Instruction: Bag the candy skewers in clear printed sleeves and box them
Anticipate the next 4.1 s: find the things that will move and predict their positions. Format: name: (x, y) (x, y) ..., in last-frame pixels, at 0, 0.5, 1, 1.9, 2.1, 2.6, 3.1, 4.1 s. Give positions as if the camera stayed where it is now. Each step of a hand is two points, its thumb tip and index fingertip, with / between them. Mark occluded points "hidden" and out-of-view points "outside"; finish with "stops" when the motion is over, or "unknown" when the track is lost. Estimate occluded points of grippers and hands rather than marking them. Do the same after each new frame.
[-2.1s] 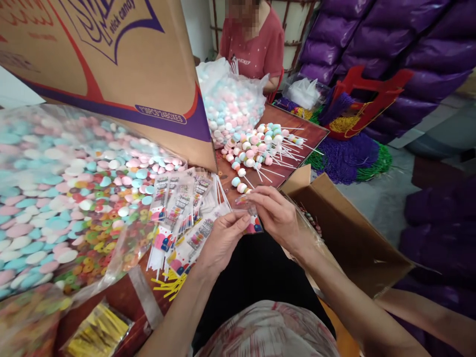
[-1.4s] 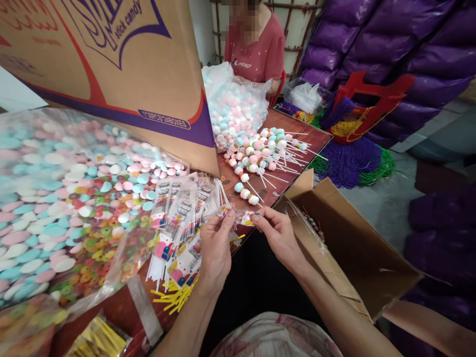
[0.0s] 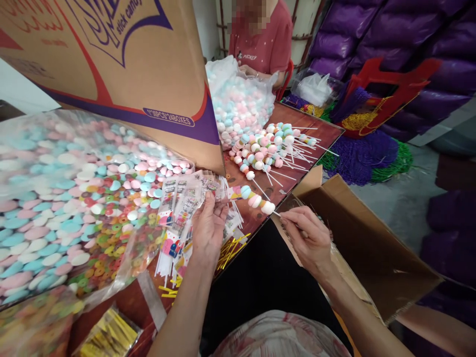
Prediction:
pastel candy skewer: (257, 201) (252, 212) (254, 211) (248, 208) (245, 208) (240, 207) (242, 213) (248, 214)
clear printed sleeve: (219, 195) (223, 201) (229, 204) (232, 193) (231, 194) (228, 191) (231, 202) (239, 206)
left hand: (212, 189)/(214, 196) (226, 190)/(226, 196) (232, 194)/(229, 197) (247, 198)/(247, 199) (246, 200)/(246, 201) (246, 199)/(246, 203) (253, 204)/(252, 211) (245, 193)/(245, 200)
right hand: (285, 219)/(279, 220) (283, 220)/(279, 226) (286, 223)/(276, 223) (264, 224)/(262, 233) (266, 224)/(260, 229) (254, 226)/(253, 232) (260, 228)/(257, 235) (250, 217)/(252, 211)

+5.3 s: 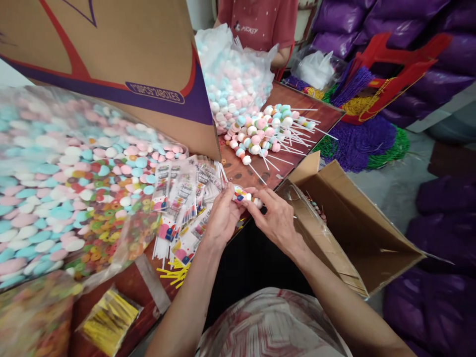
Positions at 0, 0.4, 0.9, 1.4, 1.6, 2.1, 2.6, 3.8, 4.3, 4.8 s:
pastel candy skewer: (244, 196) (245, 197) (234, 197) (234, 192) (235, 184) (231, 192) (231, 190) (230, 190) (229, 190) (230, 186)
clear printed sleeve: (235, 191) (236, 192) (227, 190) (225, 183) (227, 174) (225, 184) (224, 183) (223, 183) (223, 184) (224, 179)
left hand: (235, 179)/(245, 188) (238, 182)/(245, 189) (227, 178)/(235, 185) (241, 185)/(245, 190) (246, 186)/(253, 186) (222, 172)/(230, 179) (223, 174)/(234, 182) (230, 178)/(236, 186) (237, 184)/(242, 189) (237, 182)/(245, 186)
right hand: (247, 200)/(248, 194) (248, 199)/(247, 193) (253, 209)/(247, 205) (250, 206)/(249, 218) (250, 202)/(247, 211) (251, 206)/(248, 214) (249, 207)/(241, 212) (250, 210)/(242, 198) (247, 202)/(236, 192) (248, 205)/(241, 189)

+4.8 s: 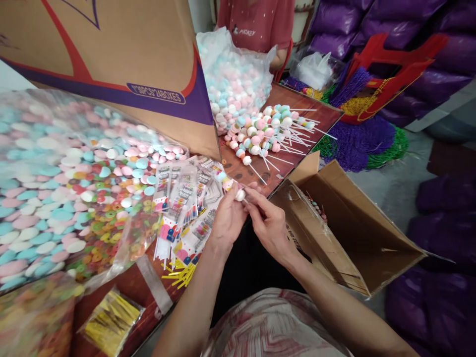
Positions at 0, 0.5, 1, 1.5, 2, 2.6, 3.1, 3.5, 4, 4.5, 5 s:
pastel candy skewer: (231, 186) (231, 185) (238, 178) (239, 178) (238, 183) (239, 184) (242, 188) (242, 191) (236, 187) (234, 185) (232, 184)
clear printed sleeve: (225, 179) (226, 179) (233, 171) (234, 171) (232, 175) (231, 177) (237, 182) (236, 184) (230, 180) stops
left hand: (238, 182)/(246, 186) (243, 184)/(249, 189) (241, 191)/(241, 187) (240, 191)/(242, 188) (240, 195)/(243, 196) (232, 178)/(236, 185) (248, 183)/(245, 187) (249, 185)/(247, 190) (241, 182)/(242, 185) stops
right hand: (249, 204)/(242, 189) (245, 206)/(237, 194) (251, 200)/(243, 192) (254, 202)/(245, 196) (256, 203)/(248, 198) (257, 204)/(248, 199) (251, 204)/(251, 194) (254, 200)/(250, 200) (248, 200)/(245, 192) (248, 210)/(237, 197) (253, 209)/(244, 194)

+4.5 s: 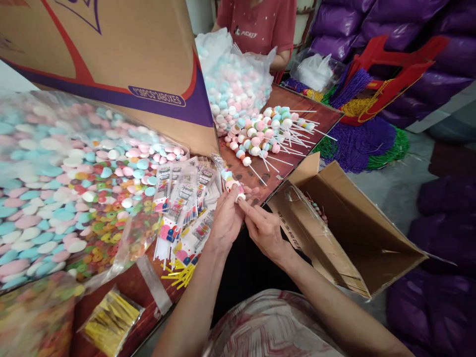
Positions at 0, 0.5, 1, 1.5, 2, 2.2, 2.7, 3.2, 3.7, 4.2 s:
pastel candy skewer: (234, 186) (232, 185) (231, 184) (230, 188) (230, 189) (229, 184) (230, 186) (223, 183) (228, 182) (235, 177)
left hand: (240, 182)/(244, 187) (240, 184)/(244, 186) (248, 189)/(252, 192) (234, 178)/(235, 182) (239, 181)/(241, 184) (245, 183)/(245, 188) (243, 184)/(243, 189) (230, 179)/(241, 185) (247, 187)/(252, 192) (241, 192)/(241, 191)
right hand: (248, 211)/(237, 198) (253, 210)/(244, 195) (249, 207)/(238, 189) (248, 209)/(241, 197) (247, 212)/(236, 195) (247, 207)/(237, 189) (247, 211)/(234, 197) (248, 210)/(236, 195) (247, 204)/(237, 187) (252, 196)/(243, 190)

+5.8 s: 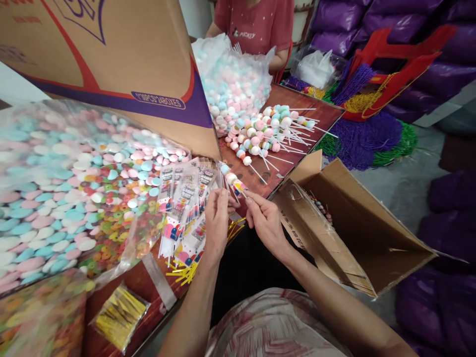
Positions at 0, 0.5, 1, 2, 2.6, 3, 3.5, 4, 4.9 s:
pastel candy skewer: (232, 178) (230, 180) (226, 184) (208, 178) (194, 186) (196, 187) (217, 180) (226, 178) (244, 182)
clear printed sleeve: (232, 178) (229, 179) (226, 184) (210, 180) (195, 188) (196, 188) (217, 181) (226, 179) (244, 183)
gold twist tie: hidden hidden hidden hidden hidden (230, 221) (213, 201) (219, 197) (235, 202)
left hand: (229, 192)/(233, 195) (238, 191)/(236, 192) (243, 205)/(242, 219) (233, 193)/(238, 191) (203, 201)/(210, 199) (204, 202)/(202, 209) (222, 201)/(217, 200) (227, 197)/(223, 200) (241, 202)/(239, 199)
right hand: (246, 198)/(236, 192) (246, 210)/(246, 221) (246, 204)/(250, 218) (234, 209)/(239, 220) (233, 219)/(236, 226) (236, 213)/(236, 219) (225, 201)/(228, 207) (228, 198)/(231, 204) (238, 199)/(242, 204)

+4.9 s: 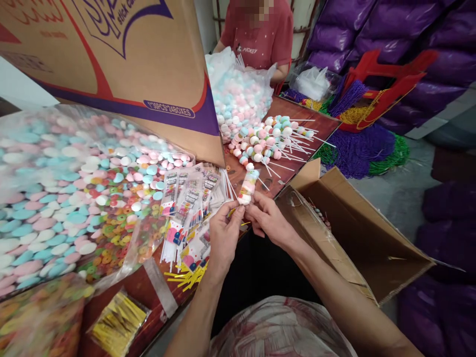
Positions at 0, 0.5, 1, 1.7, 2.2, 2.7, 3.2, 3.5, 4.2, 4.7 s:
pastel candy skewer: (248, 186) (245, 180) (282, 202) (319, 208) hidden hidden hidden hidden hidden hidden
clear printed sleeve: (248, 187) (245, 181) (282, 202) (319, 211) hidden hidden hidden hidden hidden hidden
gold twist tie: (239, 206) (244, 200) (278, 213) (325, 232) hidden hidden hidden hidden hidden hidden
clear printed sleeve: (199, 244) (199, 244) (199, 244) (199, 244) (199, 244) (214, 228) (227, 199) (234, 198) (218, 194) (210, 192)
pastel candy skewer: (245, 161) (245, 161) (245, 161) (245, 161) (245, 161) (245, 161) (245, 161) (245, 161) (243, 160) (245, 175)
left hand: (246, 206)/(243, 204) (249, 201)/(245, 203) (276, 200)/(281, 213) (330, 227)/(328, 236) (210, 232)/(210, 227) (193, 204)/(192, 207) (221, 193)/(221, 194) (236, 192)/(233, 191) (208, 182)/(210, 190) (196, 181)/(201, 190)
right hand: (243, 203)/(247, 208) (251, 205)/(243, 208) (287, 203)/(285, 210) (326, 249)/(326, 246) (288, 227)/(283, 224) (230, 228)/(229, 229) (234, 209)/(237, 218) (241, 200)/(247, 211) (251, 180)/(252, 183) (266, 190)/(264, 195)

